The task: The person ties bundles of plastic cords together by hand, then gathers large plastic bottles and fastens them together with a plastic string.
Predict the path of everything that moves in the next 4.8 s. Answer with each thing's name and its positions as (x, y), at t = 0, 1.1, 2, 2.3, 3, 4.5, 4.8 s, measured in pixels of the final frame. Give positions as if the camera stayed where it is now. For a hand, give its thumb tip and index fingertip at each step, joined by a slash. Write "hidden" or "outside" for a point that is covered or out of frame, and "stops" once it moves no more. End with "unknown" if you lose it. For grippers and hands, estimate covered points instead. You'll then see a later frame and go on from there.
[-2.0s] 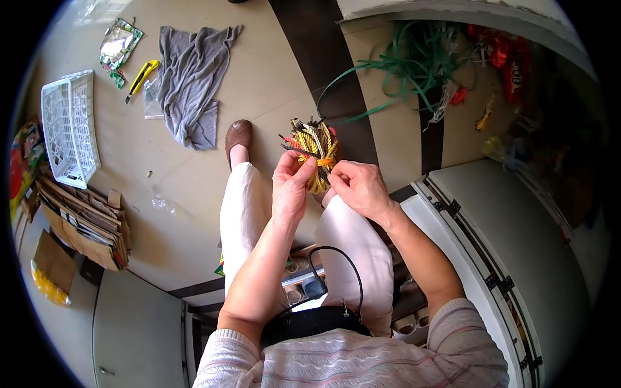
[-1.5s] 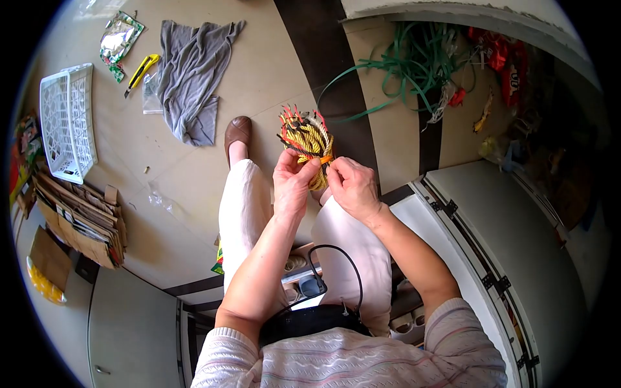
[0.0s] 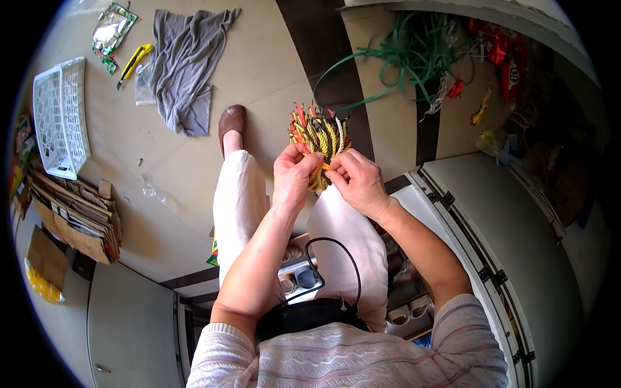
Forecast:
bundle of yellow and red cords: (319, 144) (312, 136) (322, 142) (319, 138) (326, 141) (332, 137) (335, 132)
left hand: (317, 156)/(314, 147) (324, 159)/(318, 157) (327, 154)/(315, 151) (326, 150)/(313, 146) (334, 155)/(321, 149) (336, 154)/(327, 152) (342, 156)/(332, 153)
right hand: (332, 172)/(339, 167) (335, 160)/(335, 164) (335, 159)/(335, 165) (344, 156)/(341, 159) (346, 164)/(346, 161) (347, 162)/(347, 163) (343, 160)/(343, 165)

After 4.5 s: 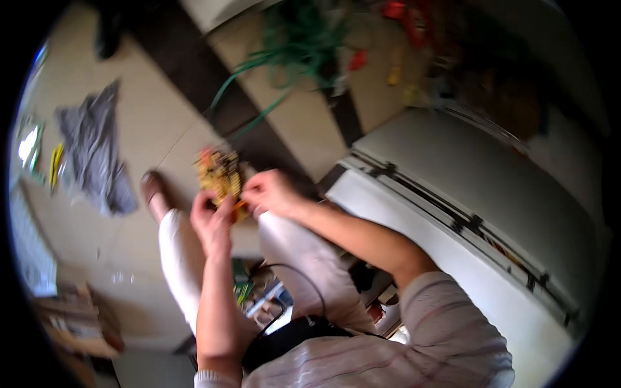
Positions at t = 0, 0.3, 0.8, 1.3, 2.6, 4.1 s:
bundle of yellow and red cords: (220, 178) (221, 173) (238, 188) (227, 193) (497, 338) (490, 359)
left hand: (228, 194)/(219, 196) (233, 194)/(223, 196) (239, 201)/(230, 196) (230, 206)/(221, 193) (545, 344)/(582, 297) (509, 360)/(516, 349)
right hand: (245, 195)/(247, 195) (242, 194)/(245, 198) (282, 142)/(282, 143) (315, 279)/(314, 265) (490, 349)/(496, 332) (499, 348)/(492, 342)

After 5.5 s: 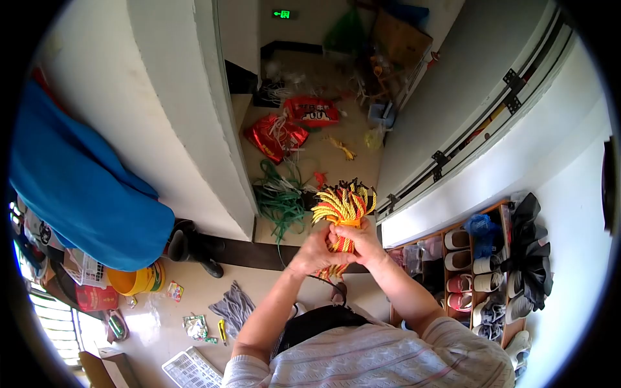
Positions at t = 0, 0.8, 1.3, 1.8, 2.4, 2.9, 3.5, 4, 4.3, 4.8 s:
bundle of yellow and red cords: (343, 223) (382, 208) (316, 229) (254, 248) (211, 309) (166, 327) (123, 320) (90, 277) stops
left hand: (351, 260)/(343, 235) (340, 282)/(336, 258) (315, 261)/(301, 235) (235, 267)/(236, 258) (191, 312)/(188, 308) (141, 328)/(139, 325) (92, 314)/(91, 312) (104, 280)/(93, 274) (166, 322)/(161, 319) (199, 339)/(194, 335)
right hand: (338, 228)/(336, 219) (380, 180)/(375, 178) (291, 234)/(289, 230) (262, 236)/(259, 241) (297, 243)/(296, 244) (256, 264)/(258, 265) (246, 267)/(250, 268) (251, 275)/(254, 274) (278, 269)/(281, 269) (324, 270)/(325, 269)

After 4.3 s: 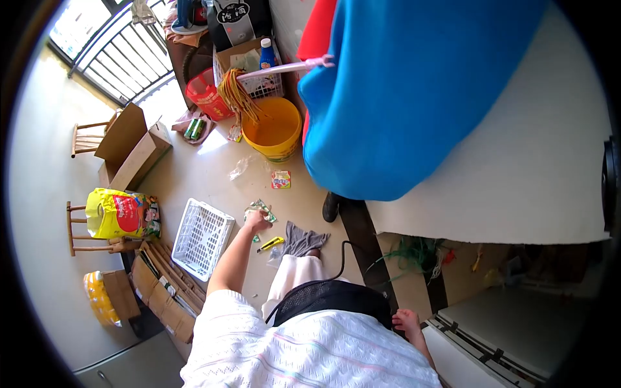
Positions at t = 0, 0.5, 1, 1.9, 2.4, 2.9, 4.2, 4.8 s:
bundle of yellow and red cords: (236, 94) (236, 94) (236, 94) (236, 87) (238, 91) (195, 83) hidden hidden
left hand: (271, 226)/(267, 214) (281, 271)/(278, 260) (247, 242)/(245, 234) (227, 75)/(219, 74) (229, 78)/(225, 79) (192, 67)/(192, 63) (311, 237)/(317, 231) (401, 260)/(401, 256)
right hand: (398, 312)/(397, 312) (405, 336)/(404, 335) (388, 313)/(388, 312) (349, 247)/(350, 247) (336, 242)/(337, 245) (322, 221)/(320, 223) (329, 366)/(326, 365) (371, 372)/(368, 372)

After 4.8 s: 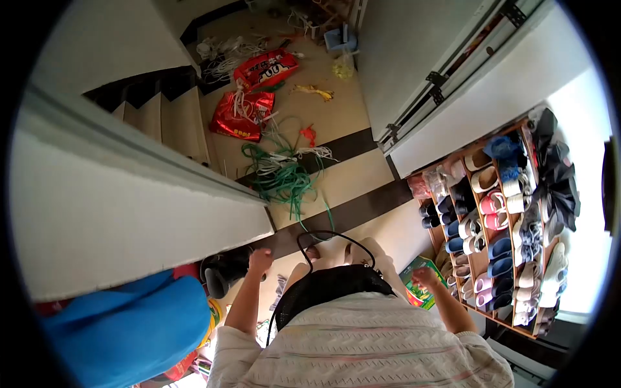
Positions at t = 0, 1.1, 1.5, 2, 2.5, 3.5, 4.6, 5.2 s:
left hand: (270, 258)/(269, 253) (312, 100)/(310, 105) (292, 71)/(291, 77) (285, 64)/(286, 69) (315, 69)/(311, 74) (308, 67)/(305, 75) (299, 21)/(297, 29) (266, 1)/(264, 3)
right hand: (411, 276)/(411, 278) (373, 70)/(374, 75) (338, 36)/(340, 39) (326, 29)/(327, 32) (331, 28)/(331, 31) (321, 15)/(322, 18) (321, 3)/(321, 5) outside/(272, 2)

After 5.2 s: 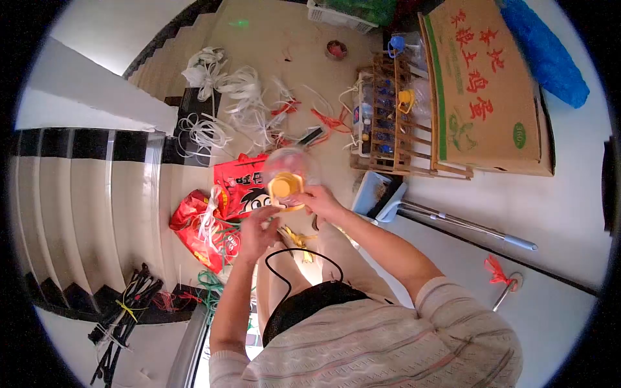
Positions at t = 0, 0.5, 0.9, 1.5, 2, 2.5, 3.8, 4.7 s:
clear bottle with yellow cap and green label: (290, 174) (272, 178) (304, 135) (313, 68) (252, 150) (254, 158) (228, 216) (228, 188)
clear ribbed bottle with yellow cap: (419, 99) (419, 99) (418, 94) (369, 65) (308, 136) (299, 129) (267, 189) (259, 149)
large water bottle with blue cap: (409, 50) (409, 50) (409, 50) (409, 50) (409, 50) (405, 45) (224, 166) (224, 166)
left hand: (279, 221)/(275, 210) (259, 192)/(256, 197) (305, 160)/(305, 163) (335, 109)/(329, 104) (279, 169)/(270, 167) (273, 170)/(265, 170) (269, 212)/(263, 207) (264, 183)/(258, 179)
right hand: (295, 197)/(298, 203) (355, 138)/(354, 139) (400, 107)/(398, 110) (329, 94)/(329, 104) (396, 59)/(395, 61) (390, 51)/(389, 56) (267, 200)/(268, 205) (273, 162)/(271, 159)

